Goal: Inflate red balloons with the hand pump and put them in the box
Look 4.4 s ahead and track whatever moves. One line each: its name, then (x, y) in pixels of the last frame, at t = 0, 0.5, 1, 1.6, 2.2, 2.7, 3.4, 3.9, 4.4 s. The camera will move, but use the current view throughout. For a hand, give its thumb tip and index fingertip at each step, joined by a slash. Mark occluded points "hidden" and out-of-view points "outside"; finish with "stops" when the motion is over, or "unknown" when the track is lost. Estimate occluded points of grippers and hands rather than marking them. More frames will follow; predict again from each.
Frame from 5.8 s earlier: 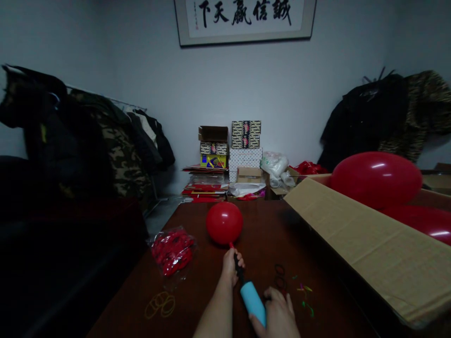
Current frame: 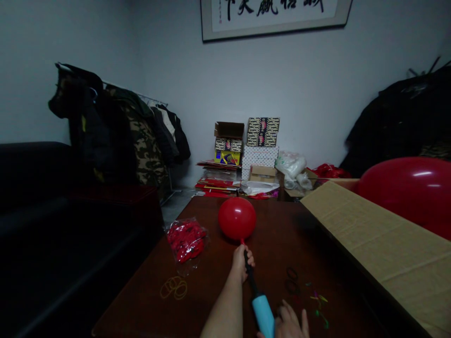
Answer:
blue and black hand pump: (262, 309) (257, 299) (259, 297) (254, 286) (258, 303) (258, 293) (261, 307) (257, 297) (257, 288)

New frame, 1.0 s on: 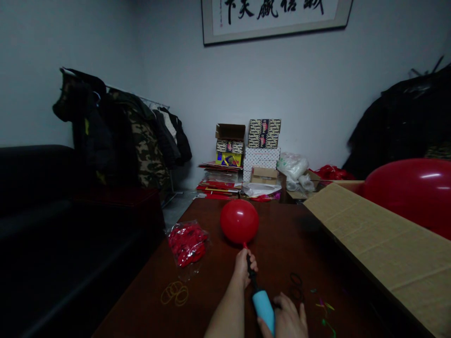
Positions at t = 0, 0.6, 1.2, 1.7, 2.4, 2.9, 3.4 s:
blue and black hand pump: (262, 304) (257, 292) (262, 310) (261, 299) (264, 314) (260, 303) (260, 294)
right hand: (265, 316)/(269, 313) (258, 304)/(266, 300) unknown

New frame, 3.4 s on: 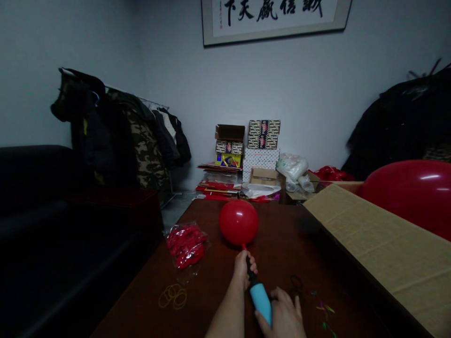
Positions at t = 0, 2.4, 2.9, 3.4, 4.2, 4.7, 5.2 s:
blue and black hand pump: (260, 298) (264, 317) (260, 309) (258, 292) (265, 319) (260, 307) (261, 301)

